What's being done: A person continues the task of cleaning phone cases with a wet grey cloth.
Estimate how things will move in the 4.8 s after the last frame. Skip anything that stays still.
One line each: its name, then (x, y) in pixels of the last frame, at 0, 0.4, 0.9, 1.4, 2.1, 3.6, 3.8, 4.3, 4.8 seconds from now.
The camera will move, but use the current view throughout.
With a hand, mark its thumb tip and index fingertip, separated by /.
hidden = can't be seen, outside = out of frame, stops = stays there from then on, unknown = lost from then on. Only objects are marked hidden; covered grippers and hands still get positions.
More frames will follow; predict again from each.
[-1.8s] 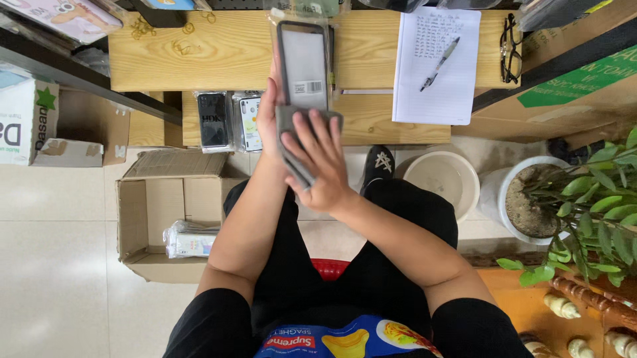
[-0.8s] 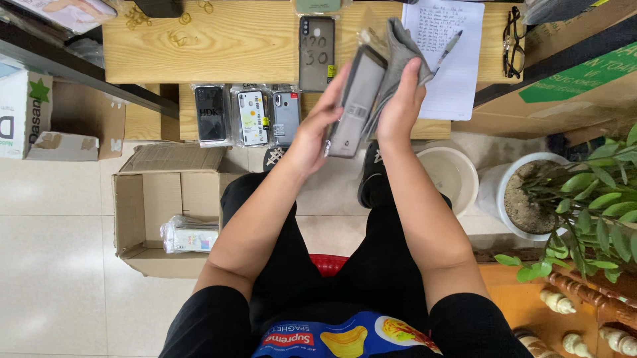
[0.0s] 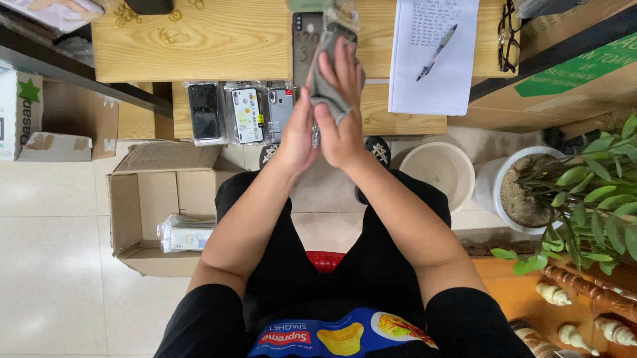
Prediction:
grey cloth: (333, 75) (386, 54) (320, 129) (309, 140) (317, 125) (319, 122) (321, 112) (354, 77) (334, 92)
black-rimmed translucent phone case in plastic wrap: (330, 72) (353, 110) (301, 71) (257, 70) (288, 61) (269, 85) (290, 100) (318, 117) (317, 127)
left hand: (306, 91)/(323, 62) (349, 126)/(355, 80) (268, 78)/(295, 53) (240, 71)/(268, 71) (285, 91)/(266, 46) (244, 58)/(246, 47) (273, 72)/(275, 62) (321, 95)/(324, 74) (321, 111)/(333, 106)
right hand: (319, 110)/(319, 64) (398, 59)/(384, 52) (327, 141)/(307, 112) (313, 157)/(297, 133) (325, 147)/(304, 106) (314, 141)/(312, 111) (316, 133)/(316, 100) (349, 91)/(351, 59) (324, 120)/(316, 87)

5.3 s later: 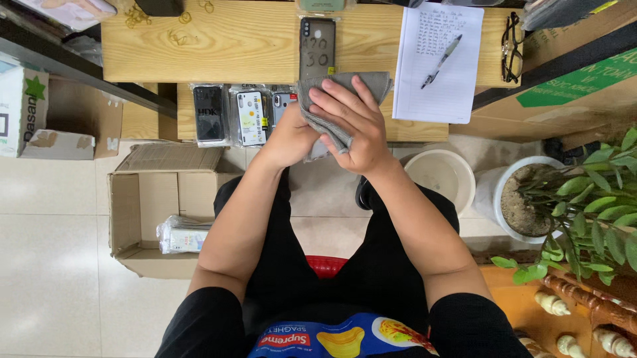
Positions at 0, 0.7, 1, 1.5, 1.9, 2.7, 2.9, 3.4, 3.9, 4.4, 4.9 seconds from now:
grey cloth: (340, 107) (369, 95) (328, 114) (331, 115) (357, 100) (351, 96) (358, 87) (332, 110) (330, 107) (364, 102) (326, 106)
black-rimmed translucent phone case in plastic wrap: (318, 139) (318, 122) (317, 141) (322, 149) (330, 146) (334, 138) (336, 145) (326, 158) (323, 156) (317, 139) (318, 150)
left hand: (327, 124)/(338, 121) (319, 114)/(329, 84) (337, 127)/(348, 102) (340, 136)/(350, 132) (332, 136)/(337, 103) (332, 138)/(345, 85) (333, 140)/(353, 92) (339, 134)/(351, 104) (333, 137)/(351, 123) (323, 123)/(319, 69) (324, 127)/(340, 107)
right hand: (319, 140)/(310, 111) (386, 91)/(371, 87) (316, 152)/(303, 114) (317, 152)/(305, 122) (361, 117)/(344, 98) (350, 107)/(344, 85) (364, 84)/(350, 93) (312, 148)/(304, 114) (317, 145)/(307, 113) (370, 98)/(356, 87) (321, 131)/(314, 95)

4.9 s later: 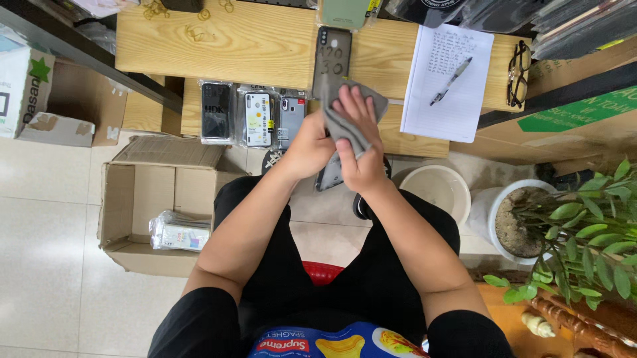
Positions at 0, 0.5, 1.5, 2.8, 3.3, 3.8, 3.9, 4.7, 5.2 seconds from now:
grey cloth: (347, 117) (383, 100) (345, 133) (360, 145) (357, 153) (327, 137) (335, 131) (401, 92) (383, 110)
black-rimmed translucent phone case in plastic wrap: (331, 159) (345, 152) (328, 169) (317, 130) (326, 98) (328, 95) (340, 99) (372, 159) (351, 147)
left hand: (340, 137)/(358, 120) (346, 148)/(361, 95) (338, 153)/(354, 134) (306, 95)/(310, 64) (314, 93)/(312, 72) (300, 88)/(342, 88) (315, 92)/(350, 97) (380, 166)/(391, 132) (355, 149)/(364, 109)
right hand: (340, 142)/(336, 106) (383, 102)/(377, 96) (333, 176)/(316, 131) (365, 117)/(360, 131) (372, 116)/(362, 117) (298, 178)/(296, 137) (308, 164)/(310, 124) (418, 96)/(406, 77) (395, 125)/(382, 91)

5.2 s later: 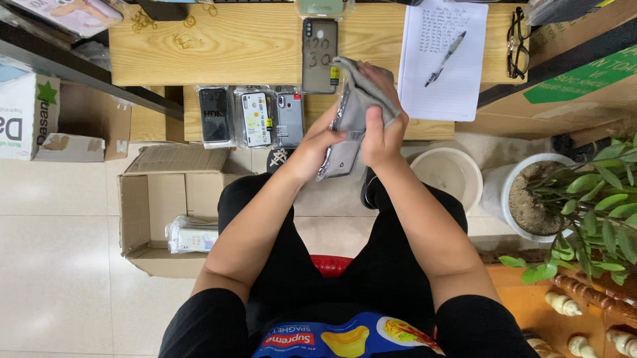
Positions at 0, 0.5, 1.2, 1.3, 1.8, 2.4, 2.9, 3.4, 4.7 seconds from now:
grey cloth: (364, 96) (366, 102) (350, 111) (356, 109) (338, 115) (389, 83) (344, 101) (354, 97) (422, 70)
black-rimmed translucent phone case in plastic wrap: (341, 137) (293, 62) (303, 57) (309, 64) (283, 60) (326, 77) (296, 58) (276, 61) (334, 73)
left hand: (344, 139)/(351, 98) (286, 83)/(275, 54) (313, 87)/(314, 95) (320, 92)/(320, 100) (300, 86)/(300, 97) (344, 102)/(346, 116) (312, 87)/(312, 85) (260, 75)/(274, 69) (345, 102)/(326, 69)
right hand: (376, 110)/(362, 78) (394, 84)/(380, 84) (351, 118)/(341, 111) (364, 99)/(348, 89) (349, 121)/(345, 93) (396, 72)/(388, 75) (348, 118)/(355, 87) (345, 149)/(338, 95) (466, 67)/(443, 51)

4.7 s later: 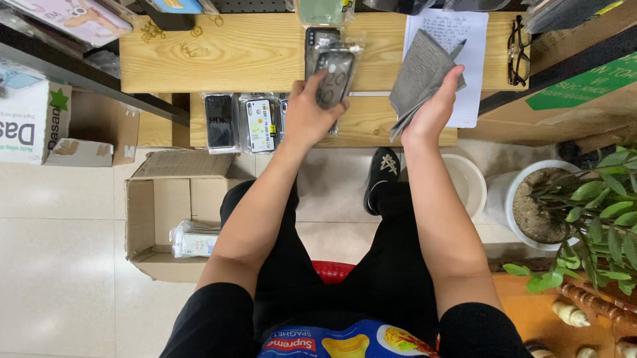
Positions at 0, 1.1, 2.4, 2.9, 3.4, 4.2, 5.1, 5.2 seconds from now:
grey cloth: (420, 78) (413, 88) (380, 110) (389, 67) (419, 74) (371, 84) (313, 139) (316, 134)
black-rimmed translucent phone case in plastic wrap: (332, 82) (319, 43) stops
light blue phone case with red tag in plastic wrap: (285, 117) (285, 117) (291, 125) (331, 152) (382, 64) (341, 119) (268, 64) (267, 66)
left hand: (345, 109)/(325, 77) (308, 80)/(293, 80) (293, 146)/(288, 156) (338, 179)/(323, 179) (371, 131)/(354, 100) (342, 119)/(358, 93) (263, 72)/(297, 72) (265, 77)/(279, 61)
right hand: (463, 74)/(440, 58) (462, 70)/(439, 65) (403, 77)/(389, 81) (413, 55)/(399, 55) (408, 71)/(401, 69) (334, 129)/(342, 81) (306, 180)/(288, 152) (326, 162)/(302, 140)

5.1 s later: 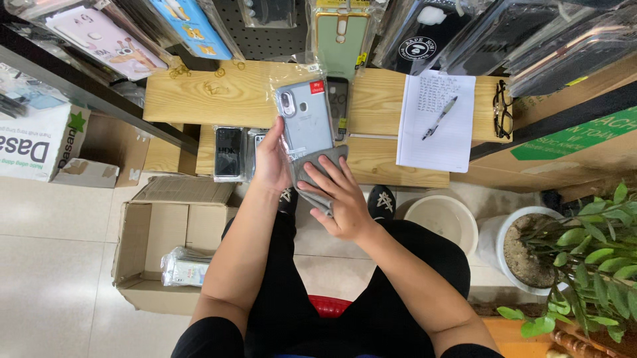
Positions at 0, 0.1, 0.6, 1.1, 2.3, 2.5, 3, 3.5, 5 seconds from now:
grey cloth: (320, 177) (323, 173) (368, 141) (329, 167) (349, 153) (337, 163) (317, 179) (383, 155) (367, 169)
light blue phone case with red tag in plastic wrap: (307, 124) (303, 124) (349, 185) (332, 143) (341, 163) (336, 143) (286, 118) (332, 127) (317, 126)
left hand: (278, 117)/(308, 118) (280, 121)/(292, 108) (346, 163)/(361, 146) (296, 135)/(329, 131) (313, 145)/(354, 143) (308, 142)/(339, 135) (252, 114)/(276, 99) (334, 147)/(340, 141) (323, 144)/(333, 140)
right hand: (311, 214)/(297, 187) (331, 199)/(310, 178) (344, 182)/(345, 138) (308, 204)/(304, 168) (326, 189)/(324, 149) (314, 198)/(309, 163) (319, 206)/(304, 188) (412, 149)/(391, 130) (381, 172)/(366, 137)

